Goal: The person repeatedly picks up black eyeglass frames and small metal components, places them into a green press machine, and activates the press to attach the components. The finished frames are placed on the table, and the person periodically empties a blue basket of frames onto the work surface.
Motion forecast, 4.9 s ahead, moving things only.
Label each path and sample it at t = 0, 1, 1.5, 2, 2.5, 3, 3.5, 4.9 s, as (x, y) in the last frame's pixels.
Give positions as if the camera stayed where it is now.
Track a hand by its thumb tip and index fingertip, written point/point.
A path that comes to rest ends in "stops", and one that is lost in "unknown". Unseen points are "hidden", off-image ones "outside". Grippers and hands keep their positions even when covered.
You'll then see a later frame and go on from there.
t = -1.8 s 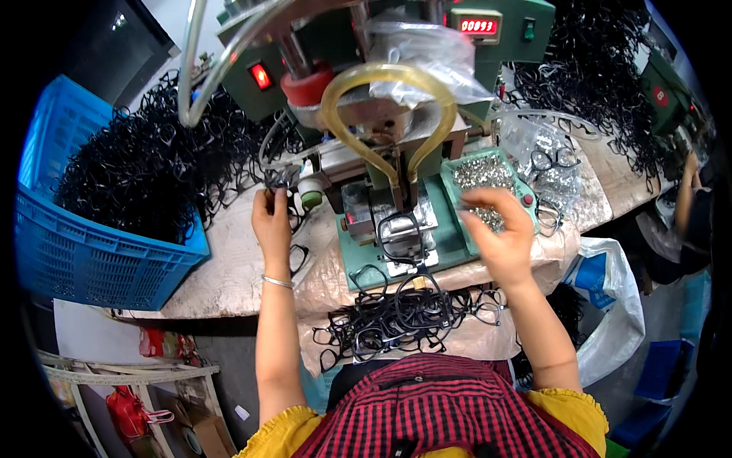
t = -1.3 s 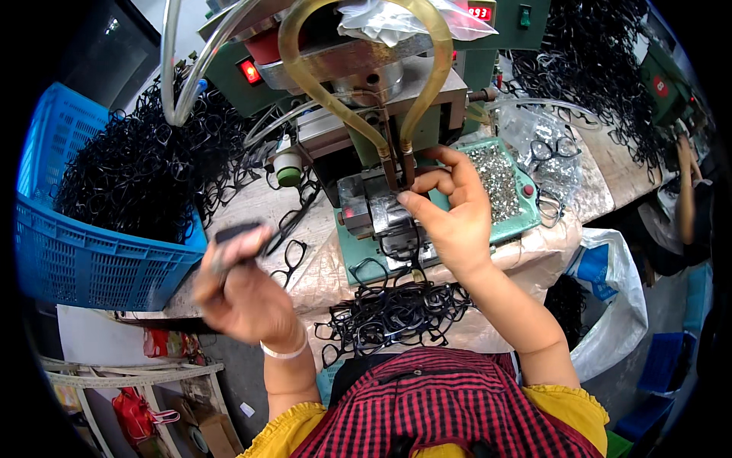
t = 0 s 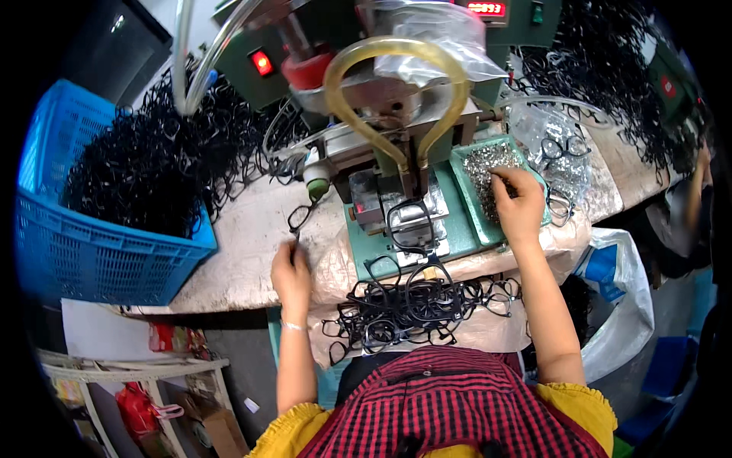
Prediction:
black eyeglass frame: (294, 252) (289, 247) (422, 258) (417, 258) (417, 258) (417, 258) hidden hidden
black eyeglass frame: hidden hidden hidden hidden (312, 185) (277, 200) (262, 271) (320, 246)
left hand: (300, 251)/(297, 244) (265, 227)/(302, 219) (431, 238)/(452, 249) (355, 280)/(366, 279) (314, 181)/(311, 176) (265, 199)/(271, 192) (246, 296)/(248, 267) (286, 271)/(309, 242)
right hand: (497, 180)/(497, 173) (427, 190)/(437, 151) (504, 195)/(506, 183) (497, 181)/(499, 171) (506, 180)/(509, 171) (447, 186)/(451, 151) (420, 189)/(439, 137) (421, 203)/(431, 193)

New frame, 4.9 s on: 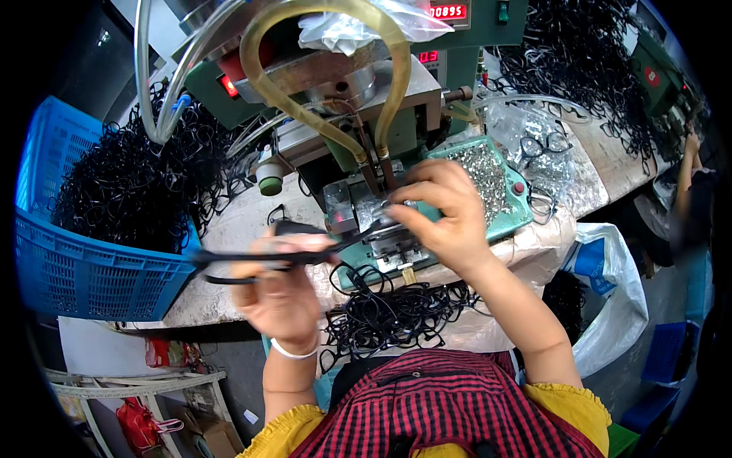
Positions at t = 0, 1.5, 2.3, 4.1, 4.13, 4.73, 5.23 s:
small bunch of black eyeglass frames: (395, 315) (503, 295) hidden hidden hidden hidden hidden
black eyeglass frame: (292, 258) (396, 266) (396, 266) hidden hidden hidden hidden
black eyeglass frame: (282, 227) (282, 227) (284, 227) (401, 266) (401, 266) (401, 266) hidden
black eyeglass frame: hidden hidden hidden (286, 228) (276, 222) (286, 226) (255, 198)
left hand: (263, 282)/(283, 253) (517, 338)/(507, 306) (272, 222)/(271, 229) (283, 226)/(281, 227) (271, 219)/(271, 221) (274, 225)/(276, 224) (263, 212)/(256, 207)
right hand: (396, 209)/(406, 200) (495, 197)/(493, 191) (412, 194)/(418, 157) (485, 180)/(483, 174) (487, 182)/(485, 175) (434, 197)/(433, 179) (396, 210)/(407, 165)

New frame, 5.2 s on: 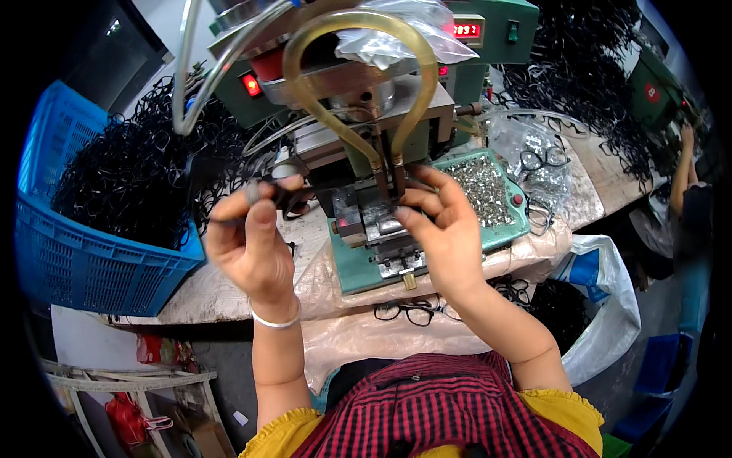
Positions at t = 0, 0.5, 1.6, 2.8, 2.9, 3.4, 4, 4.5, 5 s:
black eyeglass frame: (261, 197) (399, 265) (409, 261) hidden hidden hidden hidden hidden hidden
black eyeglass frame: hidden hidden (299, 193) (401, 255) (401, 256) (399, 263) stops
black eyeglass frame: hidden hidden hidden (285, 203) (285, 203) (285, 203) (294, 199) (272, 223) (278, 237)
left hand: (275, 210)/(269, 204) (405, 284)/(405, 275) (296, 190)/(291, 184) (443, 316)/(419, 308) (441, 313)/(421, 307) (422, 311)/(399, 294) (292, 195)/(290, 192) (263, 215)/(266, 211) (278, 232)/(280, 217)
right hand: (401, 214)/(412, 171) (476, 202)/(479, 193) (475, 175)/(475, 167) (478, 197)/(482, 182) (487, 196)/(491, 188) (467, 187)/(467, 180) (463, 182)/(462, 174) (467, 221)/(463, 208) (404, 204)/(416, 165)

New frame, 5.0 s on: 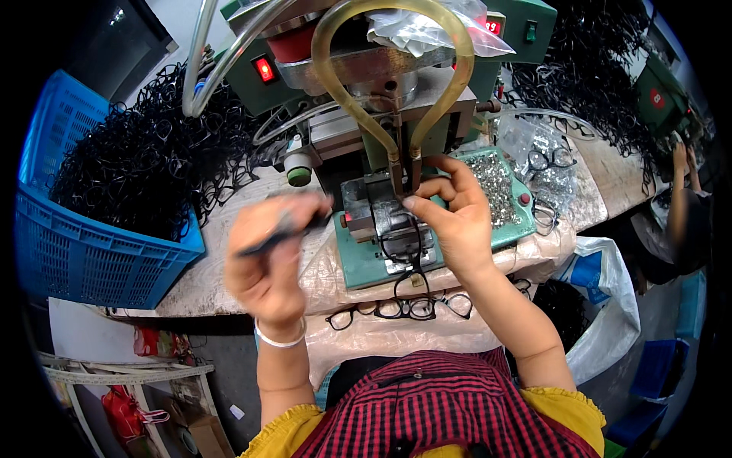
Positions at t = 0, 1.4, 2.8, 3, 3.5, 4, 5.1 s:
black eyeglass frame: (284, 232) (406, 262) hidden hidden hidden hidden hidden
black eyeglass frame: hidden (281, 231) (400, 248) (412, 264) (411, 266) (411, 266) hidden
black eyeglass frame: hidden hidden hidden hidden hidden (241, 184) (255, 212)
left hand: (285, 228)/(288, 211) (286, 247)/(283, 226) (387, 280)/(395, 272) (405, 278)/(412, 273) (350, 291)/(343, 276) (244, 197)/(236, 192) (272, 209)/(301, 200)
right hand: (412, 201)/(425, 162) (478, 167)/(479, 160) (462, 200)/(463, 182) (488, 196)/(492, 190) (483, 188)/(484, 184) (504, 191)/(504, 184) (413, 216)/(422, 168)

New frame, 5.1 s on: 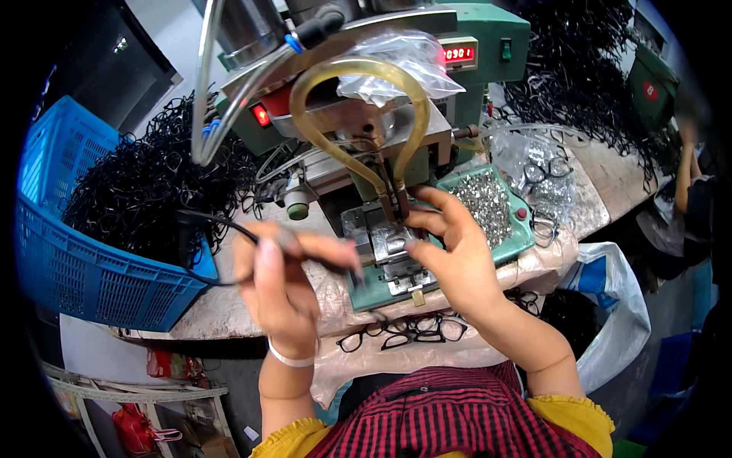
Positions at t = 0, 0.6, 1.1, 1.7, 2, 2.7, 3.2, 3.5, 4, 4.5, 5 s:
blue plastic basket: (97, 261) (97, 261) (97, 261) (97, 261) (97, 261) (97, 261) (120, 260) (112, 260) (106, 248) (125, 202) (124, 204)
large heap of black eyeglass frames: (154, 189) (154, 189) (154, 189) (154, 189) (154, 189) (154, 189) (154, 189) (160, 208) (164, 210) (176, 216) (189, 221)
black eyeglass frame: (261, 246) (403, 291) (388, 327) stops
small bunch of black eyeglass frames: (409, 332) (409, 332) (475, 324) (494, 311) hidden hidden hidden hidden hidden hidden hidden
left hand: (276, 243)/(301, 234) (402, 274)/(421, 287) (455, 362)/(452, 333) (362, 331)/(368, 328) (348, 300)/(355, 299) (299, 259)/(288, 249) (183, 301)/(194, 292) (178, 298)/(183, 282) (181, 299)/(182, 282) (168, 284)/(171, 281) (151, 258)/(134, 271)
right hand: (409, 242)/(416, 196) (464, 217)/(462, 209) (480, 199)/(481, 193) (498, 235)/(498, 227) (419, 222)/(426, 199) (433, 237)/(436, 195) (203, 244)/(196, 225) (121, 245)/(117, 230) (133, 243)/(129, 244) (203, 174)/(204, 163) (170, 201)/(167, 192)

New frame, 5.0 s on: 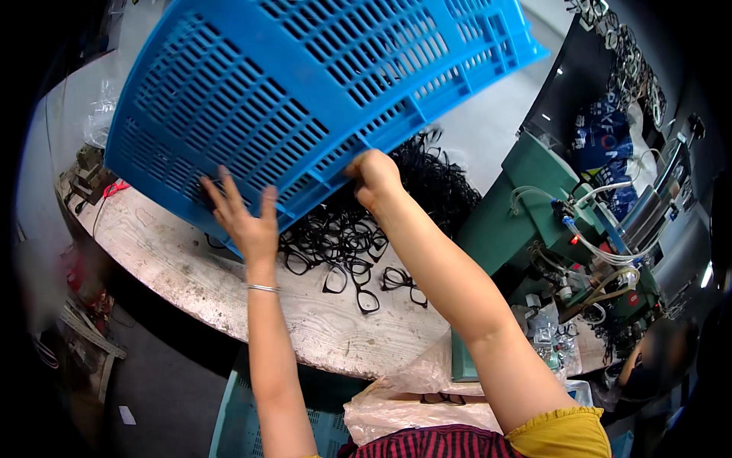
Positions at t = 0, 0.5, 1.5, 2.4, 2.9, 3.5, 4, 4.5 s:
blue plastic basket: (303, 103) (174, 107) (164, 131) stops
large heap of black eyeglass frames: (383, 212) (350, 167) (308, 169) (311, 182) (306, 173) (310, 186) (297, 183) (322, 186)
left hand: (253, 186)/(204, 172) (234, 209)/(183, 199) (299, 148)/(275, 135) (340, 194)/(330, 185) (322, 179)/(289, 155) (354, 219)/(352, 193) (278, 287)/(246, 264) (254, 252)/(235, 240)
right hand: (345, 163)/(349, 151) (248, 128)/(232, 130) (293, 120)/(303, 89) (386, 121)/(387, 104) (286, 142)/(291, 105) (368, 136)/(381, 116) (296, 120)/(293, 95) (360, 153)/(357, 119)

